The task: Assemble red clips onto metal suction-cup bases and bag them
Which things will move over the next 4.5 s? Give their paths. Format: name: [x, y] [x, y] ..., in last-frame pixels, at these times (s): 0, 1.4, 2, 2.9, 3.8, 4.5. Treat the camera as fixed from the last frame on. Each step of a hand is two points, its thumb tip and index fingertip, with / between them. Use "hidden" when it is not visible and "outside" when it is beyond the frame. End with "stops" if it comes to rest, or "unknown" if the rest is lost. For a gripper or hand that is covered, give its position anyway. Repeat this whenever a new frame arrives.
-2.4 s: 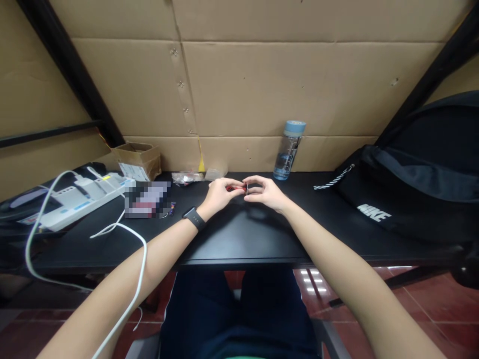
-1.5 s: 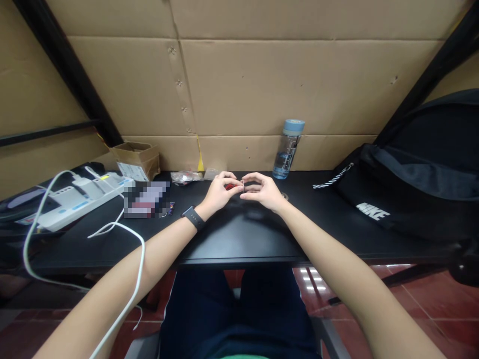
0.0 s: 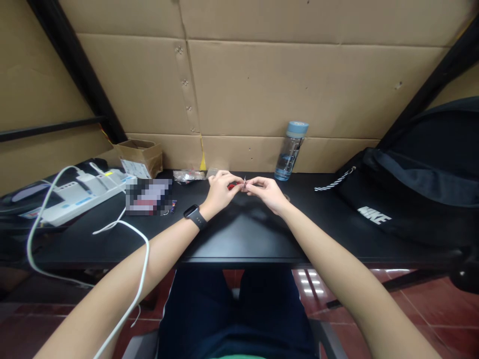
round silver metal base: [245, 185] [248, 189] [248, 201] [244, 197] [254, 191] [260, 189]
small red clip: [240, 184] [245, 188] [247, 196] [246, 192] [256, 187] [262, 185]
left hand: [242, 185]/[243, 185] [248, 194]/[246, 191] [249, 203]/[246, 199] [246, 193]/[244, 195] [234, 190]/[239, 188] [232, 193]/[230, 194]
right hand: [246, 186]/[247, 186] [249, 191]/[250, 193] [248, 193]/[248, 195] [246, 190]/[246, 194] [258, 186]/[259, 189] [262, 183]/[262, 187]

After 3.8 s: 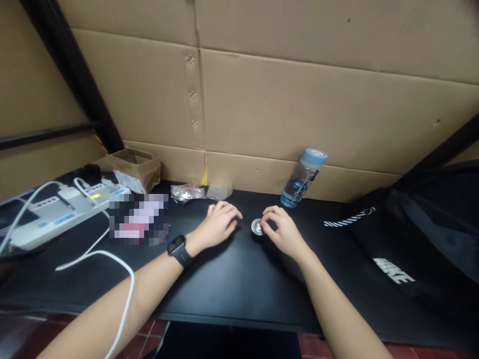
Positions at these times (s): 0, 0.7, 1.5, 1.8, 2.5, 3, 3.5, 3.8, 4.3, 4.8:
round silver metal base: [257, 227] [264, 219] [266, 220] [266, 220] hidden hidden hidden hidden hidden hidden
small red clip: [261, 223] [267, 215] [267, 214] [267, 214] hidden hidden hidden hidden hidden hidden
round silver metal base: hidden hidden [287, 233] [287, 227] [247, 220] [248, 221] [246, 219] [246, 219] [244, 219] [244, 224]
small red clip: hidden [232, 221] [236, 214] [236, 213] [244, 220] [244, 220] [242, 218] [243, 218] [242, 218] [248, 220]
left hand: [235, 222]/[241, 220] [233, 222]/[231, 223] [235, 215]/[236, 217] [235, 213]/[235, 214] [245, 220]/[245, 220] [246, 220]/[245, 221] [243, 221]/[244, 220] [244, 220]/[246, 221] [246, 221]/[245, 224] [247, 229]/[248, 218]
right hand: [263, 223]/[263, 225] [267, 214]/[266, 216] [288, 241]/[285, 230] [288, 236]/[284, 223] [246, 233]/[249, 213] [245, 235]/[249, 214] [244, 233]/[247, 212] [244, 233]/[253, 221] [249, 226]/[247, 225] [250, 225]/[248, 227]

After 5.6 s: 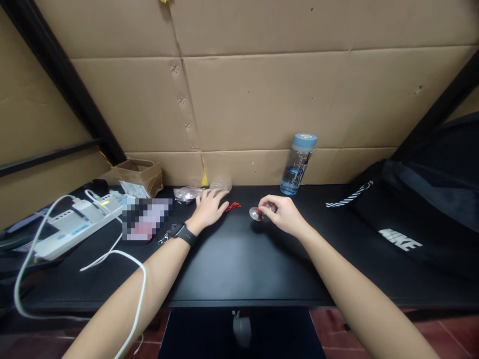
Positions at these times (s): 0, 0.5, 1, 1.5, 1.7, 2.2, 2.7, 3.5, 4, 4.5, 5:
round silver metal base: [255, 213] [255, 214] [254, 216] [254, 218] [254, 216] [254, 218] [254, 218] [255, 219] [255, 227] [257, 227] [260, 228]
small red clip: [259, 210] [260, 211] [259, 213] [258, 213] [259, 213] [258, 214] [258, 213] [258, 215] [257, 223] stops
small clear plastic bag: hidden hidden hidden hidden hidden hidden hidden [214, 190] [211, 192] [243, 216] hidden
left hand: [228, 202]/[230, 193] [227, 203]/[227, 193] [224, 202]/[225, 192] [225, 203]/[227, 196] [224, 203]/[226, 195] [224, 205]/[227, 194] [227, 199]/[230, 189] [230, 202]/[229, 189] [218, 192]/[214, 178] [239, 218]/[248, 198] [259, 227]/[257, 227]
right hand: [260, 208]/[260, 210] [261, 209]/[260, 212] [260, 211]/[259, 213] [260, 211]/[258, 213] [260, 211]/[259, 213] [259, 211]/[259, 213] [259, 211]/[258, 214] [259, 212]/[259, 214] [259, 222]/[257, 219] [277, 208]/[271, 203] [269, 206]/[268, 206]

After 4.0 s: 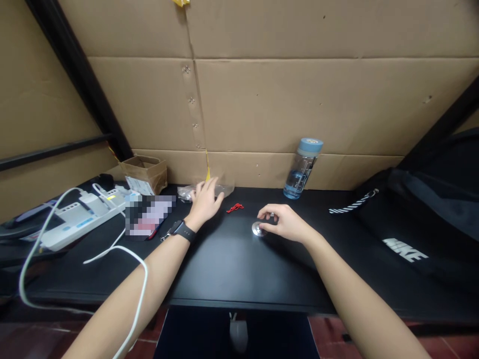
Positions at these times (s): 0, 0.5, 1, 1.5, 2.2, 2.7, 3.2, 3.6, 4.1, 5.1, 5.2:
round silver metal base: hidden [270, 210] [269, 210] [264, 207] [257, 204] [253, 203] [253, 206] [261, 206] [265, 235] [258, 237] [258, 237]
small red clip: hidden [274, 206] [272, 206] [269, 203] [261, 204] [259, 205] [259, 208] [266, 206] [265, 230] [257, 232] [257, 231]
round silver metal base: [258, 228] [260, 228] [262, 230] [262, 220] [254, 205] [251, 203] [251, 206] [259, 206] [265, 238] [258, 239] [258, 239]
small red clip: [260, 224] [260, 225] [260, 225] [257, 215] [251, 205] [248, 204] [248, 206] [255, 208] hidden hidden hidden
small clear plastic bag: [215, 191] [246, 217] hidden hidden hidden [241, 220] [241, 220] [239, 227] [253, 227] stops
left hand: [221, 192]/[218, 178] [242, 219]/[252, 199] [261, 229]/[260, 229] [259, 215]/[258, 216] [251, 204]/[252, 206] [249, 203]/[249, 204] [251, 204]/[251, 204] [239, 232]/[244, 217] [253, 239]/[256, 222] [250, 243]/[256, 216] [250, 245]/[257, 218]
right hand: [262, 224]/[260, 220] [280, 211]/[274, 206] [272, 209]/[271, 208] [268, 203]/[268, 204] [259, 206]/[260, 205] [255, 207]/[254, 194] [252, 218]/[252, 197] [263, 216]/[258, 199] [270, 242]/[264, 234] [260, 245]/[261, 233] [259, 243]/[261, 232]

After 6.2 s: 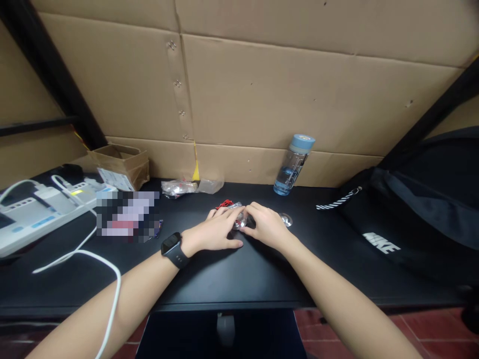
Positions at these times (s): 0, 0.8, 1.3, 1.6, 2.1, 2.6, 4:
round silver metal base: [242, 223] [245, 225] [246, 221] [245, 220] [249, 215] [250, 216] [246, 215]
small clear plastic bag: [240, 219] [244, 221] [241, 222] [241, 222] [253, 220] [254, 217] [247, 207]
left hand: [241, 244]/[246, 208] [247, 239]/[249, 206] [247, 242]/[245, 203] [248, 241]/[245, 204] [236, 218]/[240, 215] [240, 209]/[239, 210] [240, 212]/[240, 212]
right hand: [243, 228]/[245, 219] [252, 233]/[257, 226] [247, 225]/[248, 217] [248, 220]/[247, 216] [262, 217]/[259, 217] [263, 219]/[261, 216] [255, 214]/[255, 213]

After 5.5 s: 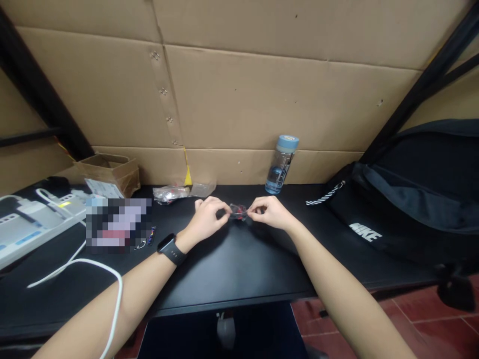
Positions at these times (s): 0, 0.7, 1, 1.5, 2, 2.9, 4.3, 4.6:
round silver metal base: [238, 212] [243, 222] [243, 222] [243, 222] [242, 218] [243, 220] [244, 222] [242, 213]
small clear plastic bag: [239, 212] [243, 223] [244, 229] [243, 221] [241, 215] [243, 219] [245, 222] [242, 213]
left hand: [229, 215]/[230, 215] [236, 226]/[234, 226] [235, 231]/[235, 228] [238, 227]/[235, 229] [235, 214]/[231, 226] [235, 217]/[238, 219] [239, 219]/[243, 218] [235, 212]/[239, 212]
right hand: [249, 215]/[247, 216] [260, 222]/[256, 223] [255, 238]/[251, 223] [252, 225]/[253, 225] [252, 214]/[254, 223] [255, 216]/[240, 216] [263, 216]/[247, 204] [262, 216]/[248, 202]

